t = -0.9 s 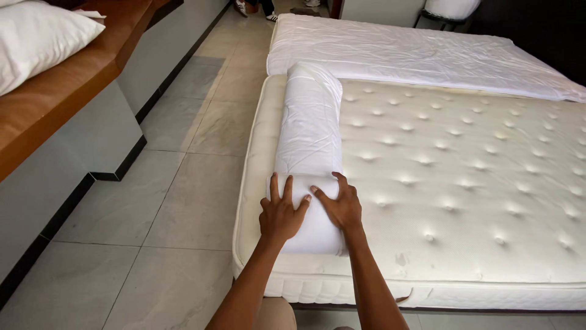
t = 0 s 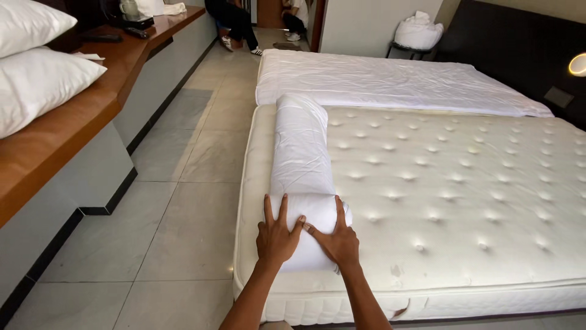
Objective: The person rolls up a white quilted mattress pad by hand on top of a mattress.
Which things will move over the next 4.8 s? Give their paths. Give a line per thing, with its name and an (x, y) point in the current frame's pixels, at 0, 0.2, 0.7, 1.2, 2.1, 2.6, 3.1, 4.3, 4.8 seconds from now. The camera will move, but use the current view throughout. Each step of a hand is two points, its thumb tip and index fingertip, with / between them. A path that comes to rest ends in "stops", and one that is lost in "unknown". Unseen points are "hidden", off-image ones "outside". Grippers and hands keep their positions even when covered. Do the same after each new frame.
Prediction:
white quilted mattress pad: (305, 186) (306, 189) (303, 210) (305, 218) (306, 191) (304, 190) (306, 198) (305, 201) (306, 194)
left hand: (303, 218)/(285, 197) (302, 248)/(274, 220) (284, 266)/(269, 238) (301, 287)/(279, 248) (308, 205)/(288, 190) (290, 204)/(267, 199) (297, 257)/(274, 228) (302, 225)/(284, 201) (300, 199)/(282, 185)
right hand: (304, 222)/(338, 197) (316, 225)/(345, 202) (315, 253)/(343, 232) (322, 256)/(347, 242) (315, 205)/(335, 197) (294, 243)/(337, 215) (309, 244)/(342, 214) (310, 204)/(331, 193) (294, 228)/(330, 199)

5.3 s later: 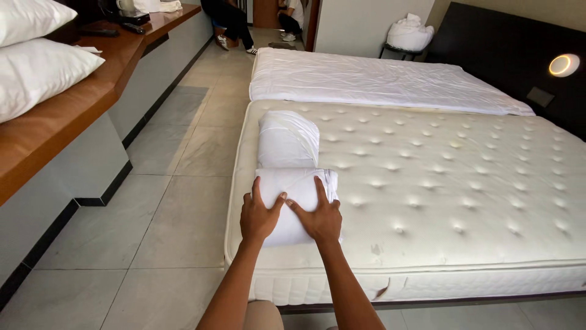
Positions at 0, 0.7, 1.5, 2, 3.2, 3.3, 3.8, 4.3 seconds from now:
white quilted mattress pad: (293, 179) (294, 184) (294, 198) (289, 191) (293, 185) (293, 185) (293, 191) (292, 210)
left hand: (283, 194)/(257, 181) (284, 212)/(259, 204) (282, 199)/(258, 200) (280, 176)/(261, 173) (291, 196)/(263, 184) (294, 204)/(264, 186) (285, 212)/(260, 191) (283, 223)/(256, 202)
right hand: (287, 200)/(318, 179) (296, 202)/(325, 182) (302, 193)/(324, 187) (302, 169)/(323, 173) (297, 191)/(325, 174) (298, 189)/(326, 172) (300, 215)/(334, 191) (311, 218)/(328, 200)

